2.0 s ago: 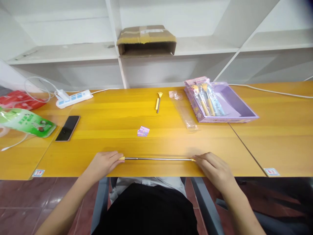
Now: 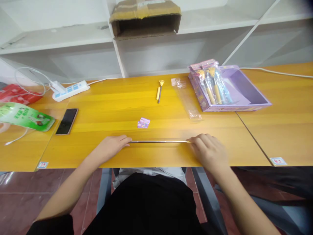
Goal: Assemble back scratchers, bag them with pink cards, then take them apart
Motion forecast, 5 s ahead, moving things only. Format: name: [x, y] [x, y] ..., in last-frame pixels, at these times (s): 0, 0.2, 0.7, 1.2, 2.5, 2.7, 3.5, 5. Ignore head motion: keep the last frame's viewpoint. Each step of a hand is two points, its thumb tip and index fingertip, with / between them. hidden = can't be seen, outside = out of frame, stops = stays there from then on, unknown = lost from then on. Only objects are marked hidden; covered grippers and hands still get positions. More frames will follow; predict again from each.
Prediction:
telescopic back scratcher with yellow handle: [157, 142] [165, 139] [170, 141] [172, 144] [154, 147] [153, 146] [153, 149] [169, 144]
left hand: [128, 144]/[131, 142] [111, 143]/[115, 140] [105, 144]/[105, 141] [108, 147]/[110, 144] [142, 149]/[144, 146] [141, 148]/[141, 145] [139, 151]/[150, 146] [110, 148]/[116, 143]
right hand: [191, 141]/[190, 142] [219, 137]/[223, 139] [239, 142]/[238, 140] [243, 143]/[239, 140] [176, 148]/[167, 140] [174, 147]/[167, 141] [166, 151]/[159, 147] [233, 149]/[228, 142]

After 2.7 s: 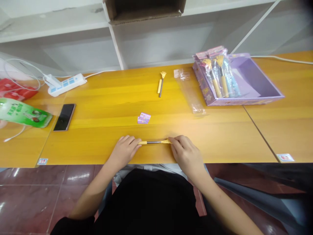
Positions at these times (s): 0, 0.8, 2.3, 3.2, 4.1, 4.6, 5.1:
telescopic back scratcher with yellow handle: [153, 142] [154, 145] [170, 140] [157, 138] [152, 118] [138, 102] [146, 111]
left hand: [141, 145]/[140, 141] [139, 147]/[151, 143] [109, 144]/[115, 140] [132, 140]/[140, 138] [144, 124]/[149, 120] [131, 109]/[134, 105] [139, 117]/[142, 114]
right hand: [175, 143]/[168, 137] [166, 147]/[160, 143] [237, 144]/[232, 137] [184, 138]/[178, 136] [163, 114]/[164, 114] [187, 94]/[189, 89] [190, 98]/[193, 92]

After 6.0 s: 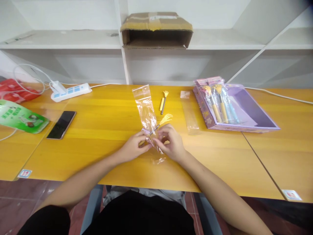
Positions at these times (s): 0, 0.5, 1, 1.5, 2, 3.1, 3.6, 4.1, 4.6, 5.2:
telescopic back scratcher with yellow handle: [154, 131] [156, 129] [169, 121] [158, 132] [156, 134] [145, 131] [136, 126] [135, 125] [135, 125] [131, 126]
clear plastic bag: [149, 123] [150, 124] [113, 106] [114, 109] [118, 113] [117, 118] [116, 116] [117, 117] [118, 120] [123, 125]
left hand: [152, 145]/[154, 144] [154, 148]/[148, 150] [135, 121]/[131, 126] [129, 118]/[128, 123] [141, 128]/[140, 127] [142, 128]/[142, 129] [132, 120]/[130, 122] [132, 120]/[131, 123] [133, 119]/[133, 123] [148, 136]/[149, 135]
right hand: [155, 139]/[158, 134] [154, 132]/[152, 133] [168, 127]/[168, 129] [158, 135]/[158, 135] [156, 139]/[156, 136] [154, 138]/[149, 137] [159, 136]/[157, 136] [157, 140]/[158, 138] [160, 136]/[160, 134] [153, 141]/[154, 136]

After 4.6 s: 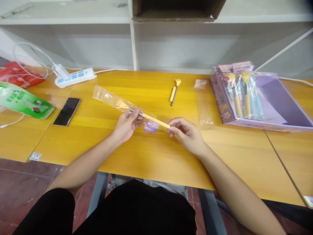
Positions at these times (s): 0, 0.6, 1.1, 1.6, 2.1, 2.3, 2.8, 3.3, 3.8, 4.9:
telescopic back scratcher with yellow handle: [143, 115] [138, 117] [139, 115] [141, 115] [142, 115] [144, 116] [149, 131] [151, 159] [152, 176] [151, 176]
clear plastic bag: [125, 107] [131, 113] [137, 112] [135, 109] [137, 107] [138, 108] [147, 125] [152, 156] [153, 171] [152, 171]
small pink card: [153, 125] [153, 125] [153, 125] [153, 125] [153, 125] [153, 125] [153, 125] [153, 125] [161, 124] [163, 125]
left hand: [141, 108]/[140, 113] [157, 128]/[157, 127] [155, 127]/[154, 129] [160, 133]/[159, 133] [161, 140]/[158, 135] [161, 143]/[159, 136] [142, 110]/[142, 112] [153, 124]/[151, 126] [159, 132]/[156, 134] [156, 130]/[158, 133]
right hand: [169, 128]/[169, 127] [162, 134]/[162, 128] [160, 146]/[157, 132] [161, 135]/[164, 136] [160, 136]/[162, 135] [160, 138]/[163, 137] [160, 160]/[162, 158] [159, 129]/[159, 123] [159, 127]/[164, 128] [163, 131]/[162, 126]

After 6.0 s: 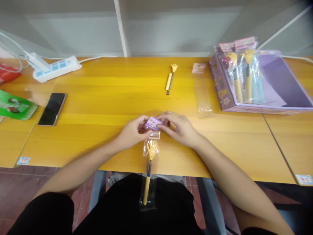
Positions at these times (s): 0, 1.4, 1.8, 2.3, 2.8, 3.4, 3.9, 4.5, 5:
telescopic back scratcher with yellow handle: [149, 172] [151, 172] [151, 172] [152, 172] [155, 172] [157, 172] [158, 172] [160, 176] [161, 179]
clear plastic bag: [150, 167] [152, 166] [153, 166] [154, 166] [157, 168] [159, 168] [159, 169] [161, 171] [161, 175]
small pink card: [154, 123] [155, 127] [156, 133] [157, 133] [158, 134] [158, 134] [158, 133] [157, 137] [159, 137]
left hand: [154, 133]/[155, 124] [151, 132]/[157, 125] [151, 134]/[157, 130] [154, 133]/[157, 132] [154, 133]/[157, 134] [154, 133]/[157, 135] [154, 134]/[157, 136] [152, 132]/[153, 134] [154, 137]/[154, 135]
right hand: [159, 126]/[154, 121] [162, 120]/[163, 125] [162, 121]/[163, 126] [162, 121]/[163, 125] [161, 121]/[162, 126] [161, 121]/[162, 126] [161, 121]/[163, 126] [158, 130]/[163, 133] [155, 142]/[158, 140]

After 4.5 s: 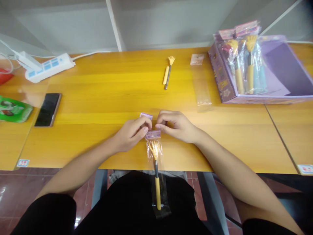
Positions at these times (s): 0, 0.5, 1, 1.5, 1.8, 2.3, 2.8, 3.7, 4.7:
telescopic back scratcher with yellow handle: [156, 174] [158, 176] [161, 178] [162, 151] [173, 106] [271, 55] outside stops
clear plastic bag: [157, 170] [158, 172] [161, 174] [157, 143] [165, 99] [278, 40] hidden hidden hidden
small pink card: [154, 134] [156, 134] [156, 135] [140, 111] [139, 72] [252, 25] [259, 22] hidden hidden
metal scratcher rod with yellow claw: [169, 72] [169, 72] [169, 72] [169, 72] [169, 72] [169, 72] [166, 70] [145, 110] [164, 98]
loose yellow handle: [166, 75] [166, 75] [166, 75] [166, 75] [166, 75] [166, 75] [162, 76] [151, 121] [142, 116]
left hand: [149, 129]/[150, 130] [152, 134]/[152, 132] [157, 144]/[155, 128] [148, 122]/[142, 111] [127, 101]/[126, 102] [137, 118]/[134, 118] [138, 121]/[134, 120] [153, 128]/[146, 123] [147, 120]/[139, 117]
right hand: [155, 126]/[160, 130] [153, 138]/[156, 136] [158, 139]/[157, 137] [163, 157]/[161, 147] [165, 122]/[164, 120] [253, 70]/[257, 66] [163, 71]/[173, 73] [148, 125]/[147, 122] [157, 106]/[160, 116]

